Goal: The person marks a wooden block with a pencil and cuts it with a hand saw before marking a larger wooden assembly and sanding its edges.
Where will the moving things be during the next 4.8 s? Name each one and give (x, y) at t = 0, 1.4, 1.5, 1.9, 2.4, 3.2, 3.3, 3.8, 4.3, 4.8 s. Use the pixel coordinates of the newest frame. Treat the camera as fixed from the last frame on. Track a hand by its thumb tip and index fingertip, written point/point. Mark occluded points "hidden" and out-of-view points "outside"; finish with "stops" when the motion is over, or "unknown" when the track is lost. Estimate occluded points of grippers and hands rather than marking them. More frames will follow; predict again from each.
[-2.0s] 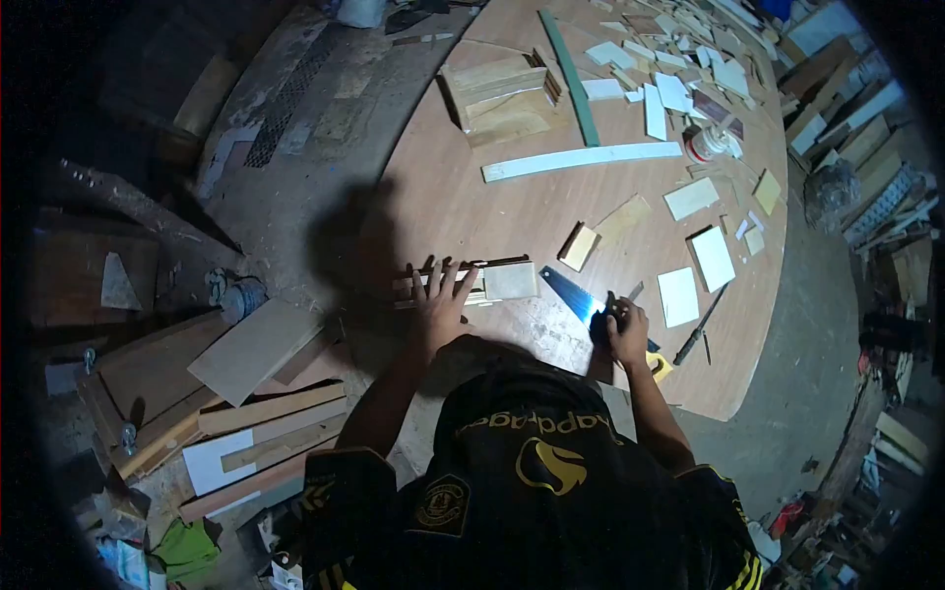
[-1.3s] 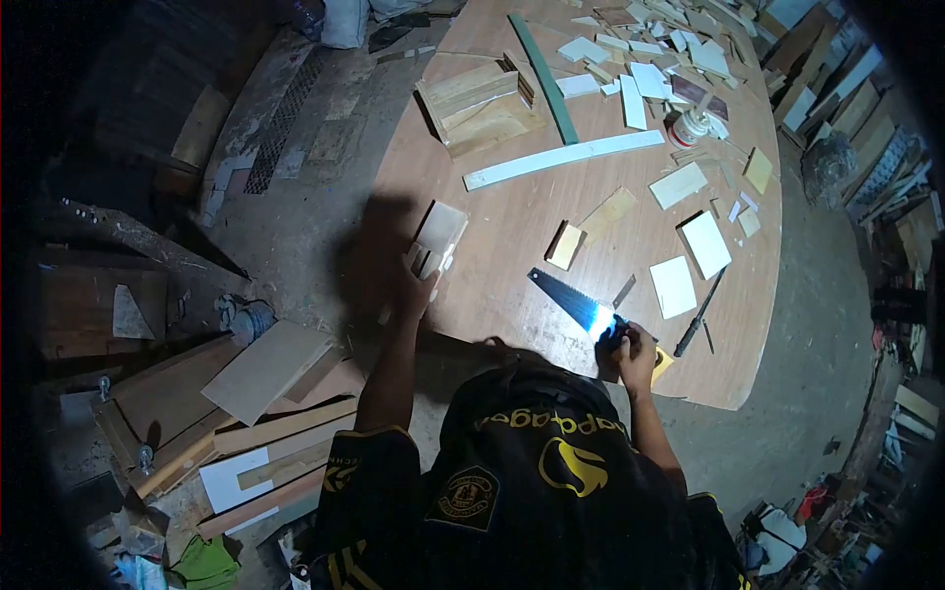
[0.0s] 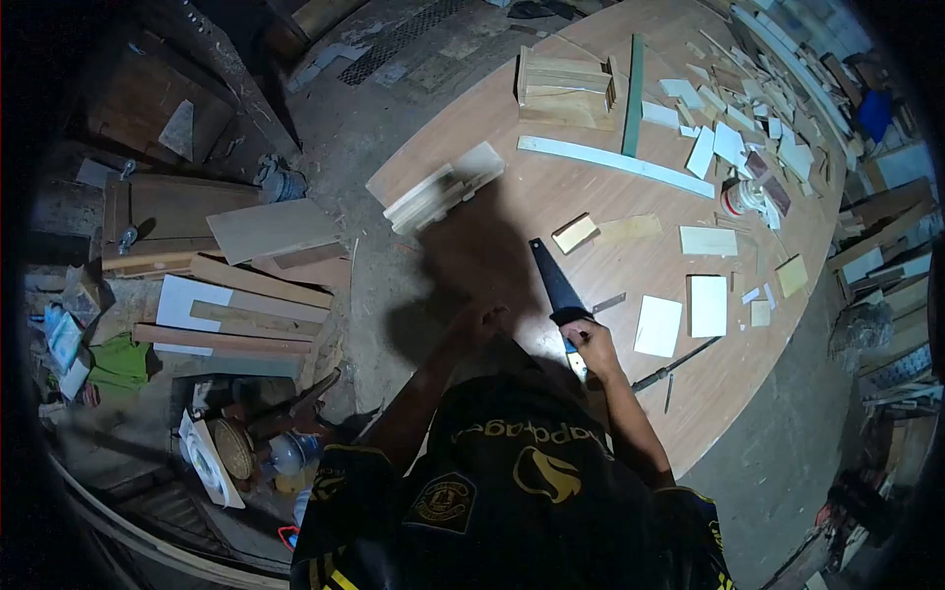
layered wooden assembly with a yellow-ended piece: (444, 189) (444, 189) (444, 189) (444, 189) (450, 186) (470, 194) (474, 200) (487, 225) (509, 183) (502, 209)
black pen with a blue end: (574, 335) (624, 344) (630, 347) (671, 390) (665, 358) (572, 226) (575, 209) (587, 176) (585, 140) (583, 167)
left hand: (504, 316)/(503, 313) (535, 332)/(532, 330) (536, 330)/(536, 327) (530, 320)/(533, 318) (488, 198)/(469, 165) (468, 196)/(462, 160) (466, 191)/(469, 156) (436, 163)/(497, 177) unknown
right hand: (570, 332)/(566, 329) (623, 347)/(623, 342) (630, 348)/(631, 342) (666, 389)/(677, 385) (670, 357)/(663, 355) (588, 216)/(566, 217) (591, 199)/(570, 203) (579, 166)/(581, 175) (582, 141)/(583, 133) (552, 163)/(577, 170)

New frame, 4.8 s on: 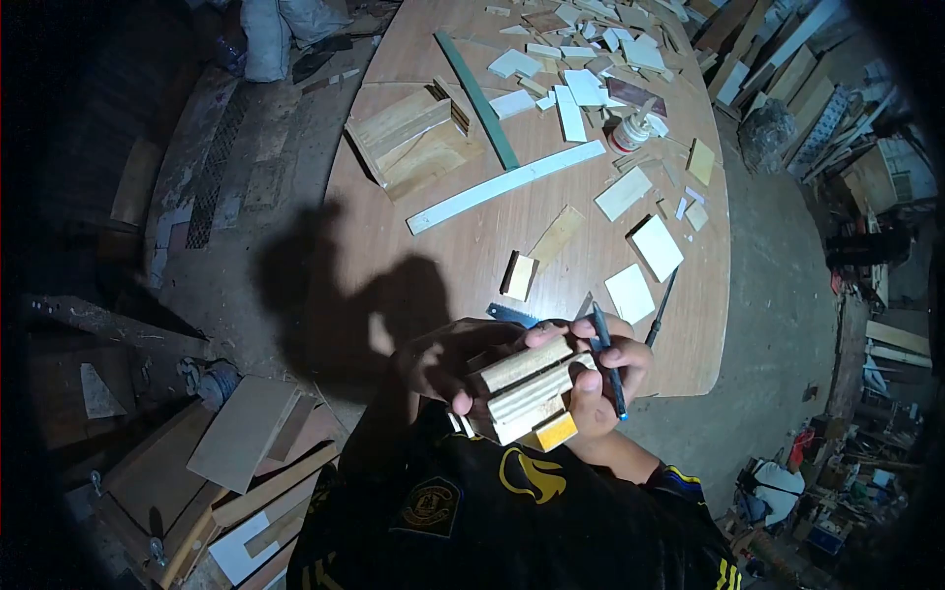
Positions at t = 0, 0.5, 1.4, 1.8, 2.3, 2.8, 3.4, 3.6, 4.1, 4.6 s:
layered wooden assembly with a yellow-ended piece: (521, 389) (513, 428) (597, 449) (610, 449) (597, 441) (590, 470) (581, 466) (588, 496) (579, 467) (580, 462)
black pen with a blue end: (608, 358) (605, 393) (705, 453) (702, 437) (692, 446) (680, 450) (671, 457) (669, 450) stops
right hand: (584, 376)/(599, 358) (572, 416)/(595, 388) (659, 475)/(666, 465) (662, 458)/(671, 446) (652, 465)/(662, 455) (636, 467)/(647, 458) (628, 470)/(640, 459) (624, 465)/(636, 454) stops

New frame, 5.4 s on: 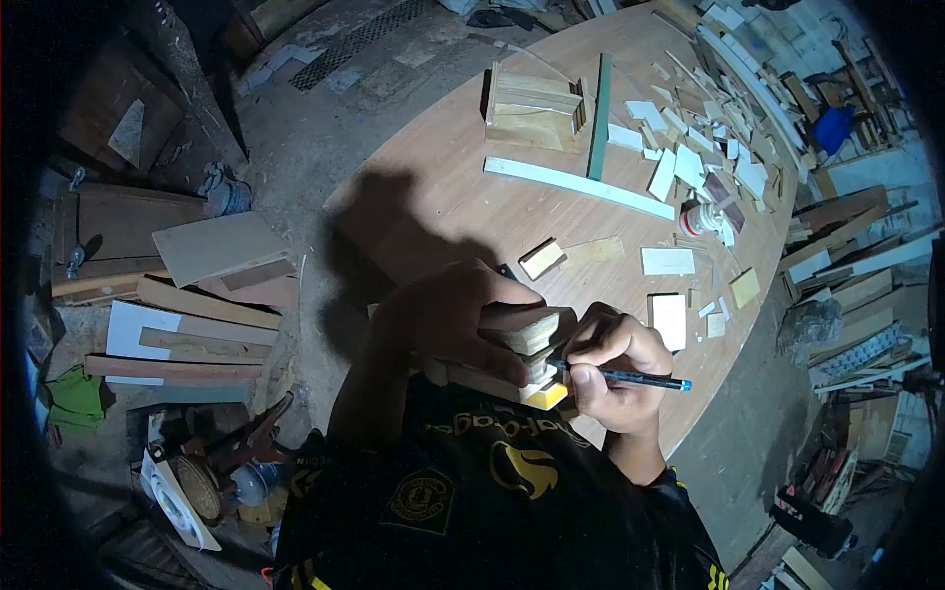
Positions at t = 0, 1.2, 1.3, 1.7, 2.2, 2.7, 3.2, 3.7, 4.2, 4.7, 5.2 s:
black pen with a blue end: (622, 375) (618, 371) (615, 377) (618, 368) (619, 373) (618, 364) (617, 358) (615, 364) (616, 366) (617, 361) (627, 351)
right hand: (563, 369)/(583, 364) (562, 365)/(583, 361) (558, 377)/(580, 369) (562, 364)/(587, 364) (563, 373)/(582, 366) (565, 355)/(584, 353) (562, 353)/(583, 351) (563, 361)/(582, 361) (564, 364)/(583, 360) (565, 354)/(582, 351) (583, 353)/(600, 347)

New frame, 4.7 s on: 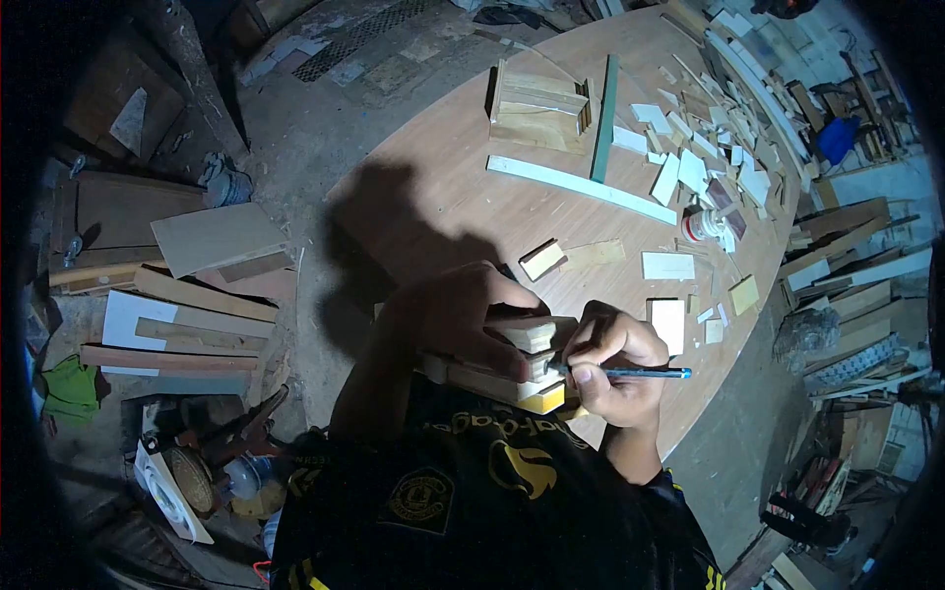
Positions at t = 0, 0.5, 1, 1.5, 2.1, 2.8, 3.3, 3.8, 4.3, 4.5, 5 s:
layered wooden assembly with a yellow-ended piece: (517, 360) (516, 358) (482, 342) (473, 413) (490, 419) (508, 408) (514, 404) (514, 384) (525, 382) (514, 369) (453, 307)
black pen with a blue end: (620, 370) (631, 361) (664, 379) (650, 432) (650, 436) (658, 428) (641, 451) (638, 442) (635, 450) (672, 408) (540, 317)
left hand: (520, 385)/(534, 331) (517, 387)/(535, 324) (453, 410)/(503, 266) (430, 445)/(501, 306) (416, 466)/(525, 357) (435, 475)/(538, 362) (465, 472)/(532, 351) (489, 466)/(535, 342) (483, 454)/(530, 334) (480, 422)/(506, 321) (453, 304)/(453, 279)
right hand: (569, 363)/(585, 359) (587, 362)/(604, 356) (638, 379)/(644, 358) (579, 441)/(600, 424) (563, 459)/(595, 431) (577, 436)/(607, 424) (573, 459)/(594, 439) (590, 448)/(613, 429) (585, 453)/(603, 433) (653, 413)/(654, 395) (534, 324)/(540, 329)

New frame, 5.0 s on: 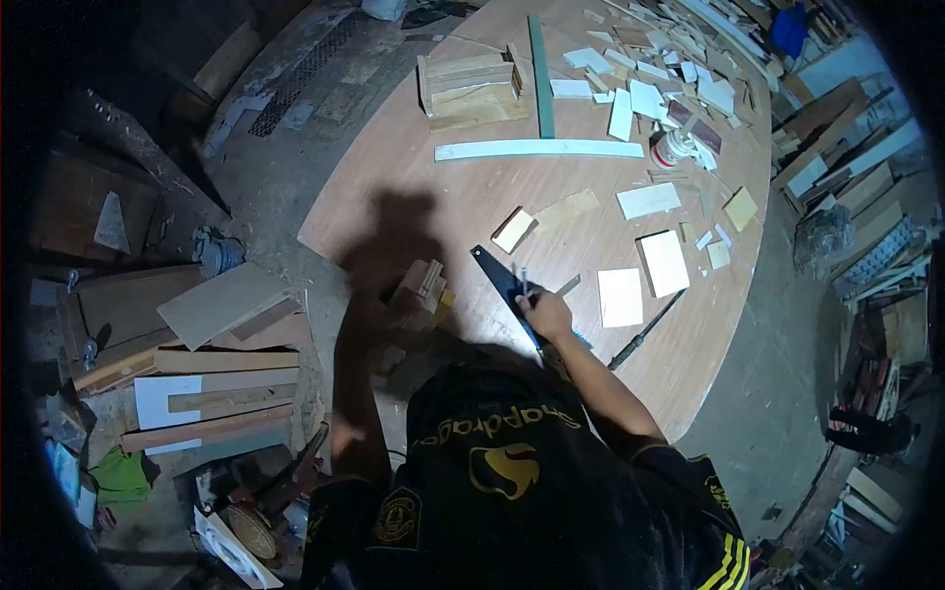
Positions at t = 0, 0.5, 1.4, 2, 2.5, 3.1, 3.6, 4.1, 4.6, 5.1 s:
layered wooden assembly with a yellow-ended piece: (416, 299) (419, 303) (442, 272) (439, 292) (443, 293) (453, 279) (448, 285) (449, 286) (448, 284) (440, 290)
small wooden sanding block: (514, 230) (507, 233) (504, 250) (475, 271) (481, 279) (495, 240) (478, 239) (474, 237) (478, 234) (475, 248)
left hand: (413, 296)/(412, 273) (419, 321)/(400, 273) (480, 301)/(443, 227) (491, 323)/(459, 245) (500, 320)/(470, 247) (497, 320)/(471, 244) (489, 307)/(463, 241) (481, 304)/(455, 248) (482, 296)/(456, 235) (467, 310)/(451, 229)
right hand: (519, 296)/(529, 299) (519, 245)/(498, 223) (511, 285)/(488, 229) (495, 307)/(470, 243) (498, 322)/(473, 243) (506, 277)/(492, 205) (488, 281)/(474, 214) (480, 270)/(465, 202) (485, 271)/(468, 200) (482, 279)/(461, 208)

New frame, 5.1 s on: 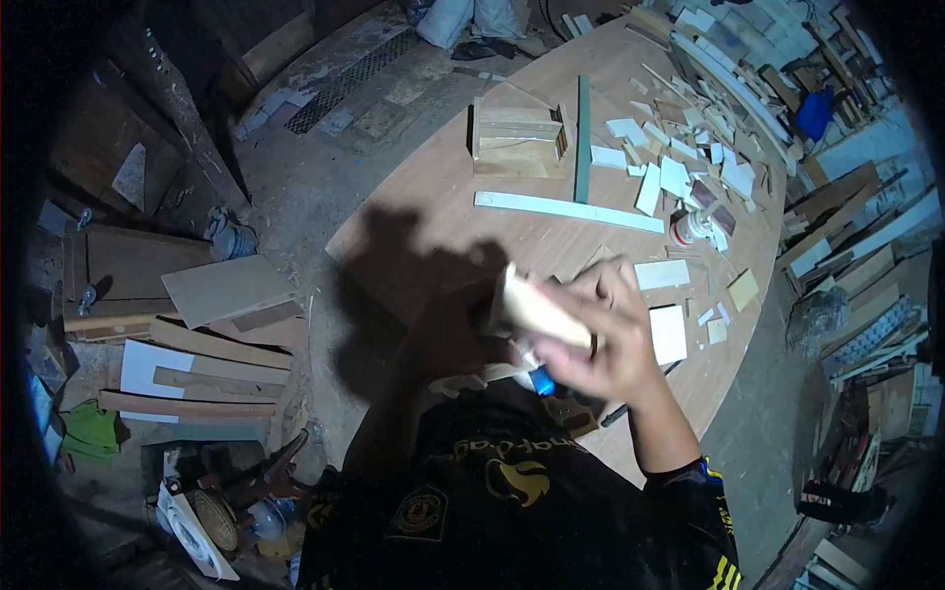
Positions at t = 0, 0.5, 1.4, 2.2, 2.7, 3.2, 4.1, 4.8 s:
layered wooden assembly with a yellow-ended piece: (495, 339) (514, 332) (450, 356) (509, 382) (493, 323) (471, 304) (486, 277) (522, 301)
black pen with a blue end: hidden hidden (523, 328) (622, 404) (583, 380) (636, 357) hidden hidden
small wooden sanding block: (543, 313) (609, 234) (568, 308) (568, 308) (568, 308) (568, 308) (568, 308) hidden
left hand: (520, 361)/(509, 286) (519, 378)/(514, 296) (436, 397)/(449, 312) (490, 445)/(517, 332) (477, 401)/(519, 276) (464, 378)/(499, 258) (456, 286)/(485, 224) (484, 304)/(504, 227)
right hand: (545, 339)/(544, 279) (594, 251)/(605, 217) (519, 338)/(530, 322) (598, 410)/(601, 389) (534, 370)/(546, 351) (635, 349)/(620, 332) (448, 352)/(517, 303) (471, 334)/(537, 325)

